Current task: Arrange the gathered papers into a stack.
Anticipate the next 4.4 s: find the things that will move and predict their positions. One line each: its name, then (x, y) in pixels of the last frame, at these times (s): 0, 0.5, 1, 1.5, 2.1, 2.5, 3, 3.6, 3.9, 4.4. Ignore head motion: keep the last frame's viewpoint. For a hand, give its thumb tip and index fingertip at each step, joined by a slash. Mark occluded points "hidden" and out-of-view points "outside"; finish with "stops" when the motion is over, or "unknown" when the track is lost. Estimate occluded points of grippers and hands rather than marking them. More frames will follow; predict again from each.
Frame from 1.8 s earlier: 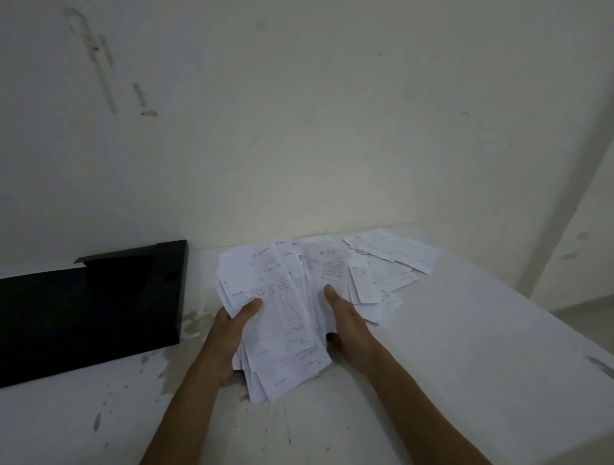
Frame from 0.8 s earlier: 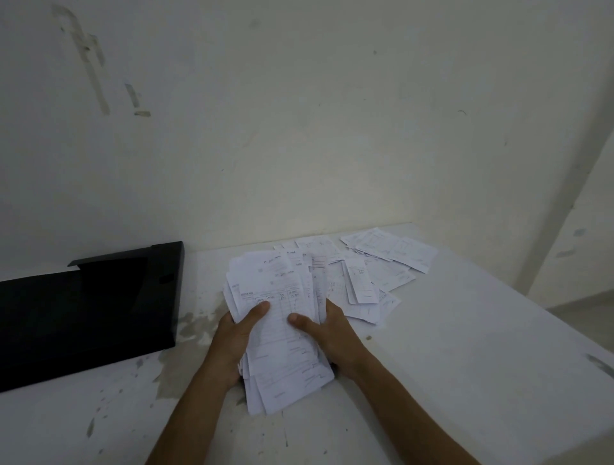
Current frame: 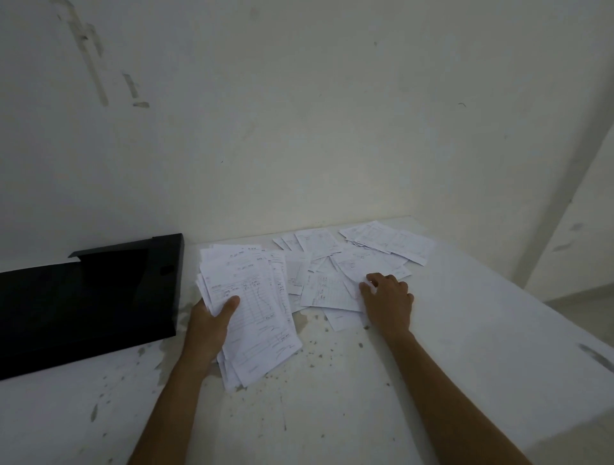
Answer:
thick stack of paper receipts: (249, 312) (247, 312) (246, 307) (261, 313) (272, 316) (278, 323) (256, 304) (271, 310) (246, 313) (248, 312)
narrow folded receipt: (337, 284) (315, 294) (317, 282) (282, 270) (295, 269) (308, 267) (320, 264) hidden hidden hidden
left hand: (237, 297)/(229, 287) (235, 297)/(227, 287) (236, 289)/(229, 280) (251, 291)/(245, 282) (269, 298)/(262, 286) (276, 304)/(272, 289) (250, 291)/(247, 285) (263, 297)/(260, 284) (238, 299)/(235, 285) (236, 300)/(230, 282)
right hand: (368, 282)/(369, 279) (337, 290)/(342, 291) (335, 284)/(349, 290) (294, 300)/(300, 299) (288, 302)/(295, 278) (307, 291)/(322, 271) (326, 284)/(330, 285) (301, 291)/(288, 292) (337, 294)/(350, 271) (328, 299)/(363, 281)

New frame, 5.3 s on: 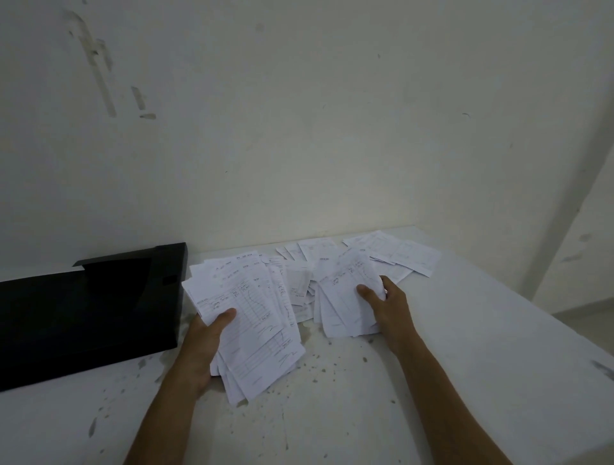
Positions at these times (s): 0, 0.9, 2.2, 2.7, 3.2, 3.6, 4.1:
thick stack of paper receipts: (248, 322) (274, 320) (245, 322) (244, 318) (272, 322) (281, 322) (352, 283)
small bunch of handwritten receipts: (349, 295) (321, 283) hidden hidden hidden hidden hidden
white receipt sheet: (384, 277) (384, 277) (351, 290) (339, 286) (315, 289) hidden hidden
left hand: (237, 310)/(235, 299) (264, 308)/(263, 295) (232, 308)/(224, 292) (233, 304)/(229, 292) (261, 306)/(259, 294) (269, 299)/(268, 289) (271, 275)/(243, 270)
right hand: (360, 284)/(362, 278) (329, 285)/(308, 285) (349, 302)/(375, 281) (352, 289)/(357, 279) (327, 289)/(314, 284) (311, 289)/(299, 290) (359, 274)/(360, 268)

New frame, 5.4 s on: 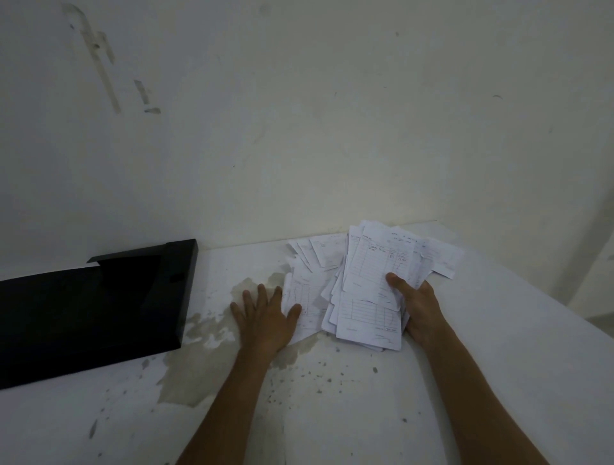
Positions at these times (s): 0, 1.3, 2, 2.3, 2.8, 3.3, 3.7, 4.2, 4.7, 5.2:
thick stack of paper receipts: (374, 286) (305, 322) (261, 295) (259, 294) (254, 291) (252, 317) (236, 306) (257, 313) (275, 328) (275, 331)
fanned bunch of receipts: (322, 251) (322, 251) (313, 256) (308, 263) (323, 272) (359, 286) (352, 277) (296, 302) (279, 303) hidden
left hand: (297, 302)/(275, 283) (298, 297)/(294, 285) (243, 285)/(234, 277) (242, 285)/(233, 276) (240, 285)/(231, 275) (239, 303)/(231, 288) (222, 295)/(217, 279) (241, 298)/(244, 291) (256, 305)/(260, 295) (263, 303)/(261, 291)
right hand: (387, 277)/(389, 266) (312, 293)/(327, 269) (322, 258)/(343, 244) (310, 270)/(337, 252) (333, 273)/(351, 249) (370, 281)/(393, 256) (360, 274)/(366, 257) (316, 279)/(319, 261) (307, 275)/(303, 265) (278, 300)/(293, 275)

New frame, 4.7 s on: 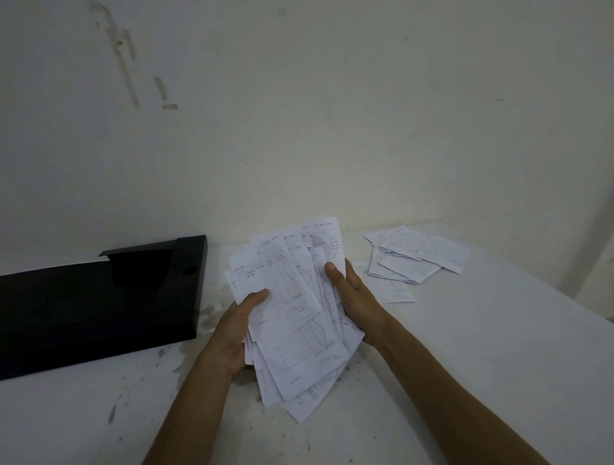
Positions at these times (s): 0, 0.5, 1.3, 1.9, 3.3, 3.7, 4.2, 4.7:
thick stack of paper receipts: (293, 316) (292, 320) (247, 293) (289, 321) (253, 310) stops
small receipt with printed table: hidden hidden hidden hidden (322, 280) (319, 297) stops
white paper slip: (390, 289) (390, 289) (390, 289) (390, 289) (390, 289) (390, 289) (382, 312) (368, 299)
left hand: (273, 294)/(276, 285) (281, 292)/(277, 281) (237, 287)/(235, 279) (278, 300)/(277, 287) (236, 297)/(225, 285) stops
right hand: (325, 263)/(320, 255) (295, 288)/(308, 266) (360, 266)/(359, 274) (350, 250)/(334, 256) (325, 289)/(348, 274) (330, 288)/(339, 271) (382, 299)/(420, 296) (376, 272)/(384, 265)

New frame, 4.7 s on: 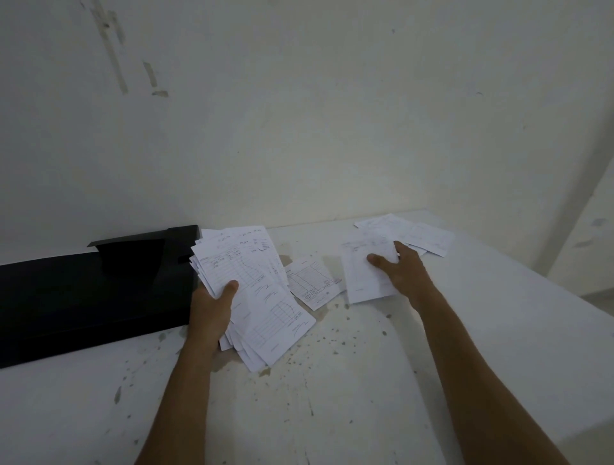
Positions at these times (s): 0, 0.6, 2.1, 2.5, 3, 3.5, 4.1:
thick stack of paper receipts: (252, 295) (252, 295) (312, 262) (305, 262) stops
small receipt with printed table: (313, 282) (315, 295) hidden hidden hidden hidden hidden
white paper slip: (368, 270) (319, 280) hidden hidden hidden hidden hidden
loose pile of folded receipts: (408, 235) (408, 235) (408, 235) (387, 236) (387, 244) (386, 249) (393, 255)
left hand: (234, 282)/(224, 272) (236, 280)/(226, 269) (303, 246)/(293, 241) (294, 247)/(284, 240) stops
right hand: (368, 255)/(375, 248) (313, 278)/(334, 265) (388, 224)/(385, 232) (388, 239)/(388, 242) (384, 224)/(409, 219) (369, 234)/(365, 220) (387, 252)/(397, 236)

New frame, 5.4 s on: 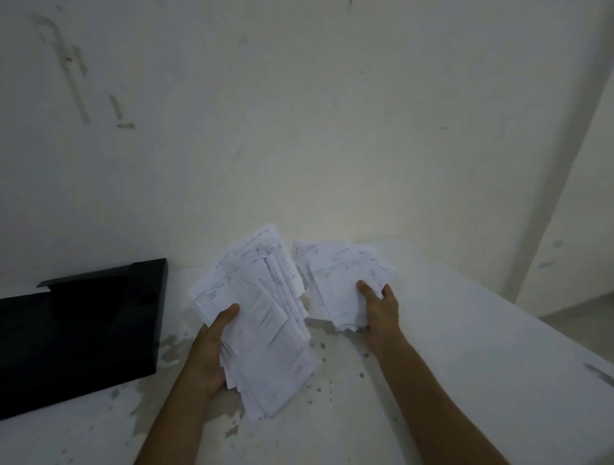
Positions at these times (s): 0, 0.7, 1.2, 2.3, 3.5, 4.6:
thick stack of paper receipts: (257, 321) (267, 318) (275, 332) (265, 346) (281, 343) (271, 299)
loose pile of folded receipts: (343, 283) (313, 282) hidden hidden hidden hidden
small white receipt: hidden (361, 283) (361, 283) (350, 292) (339, 286) hidden
left hand: (239, 309)/(245, 304) (247, 303)/(250, 296) (255, 309)/(257, 298) (258, 314)/(251, 301) (273, 305)/(267, 294) (269, 295)/(251, 267)
right hand: (358, 282)/(365, 276) (313, 289)/(305, 285) (317, 282)/(313, 274) (357, 303)/(384, 293) (340, 268)/(317, 273) (282, 304)/(304, 267)

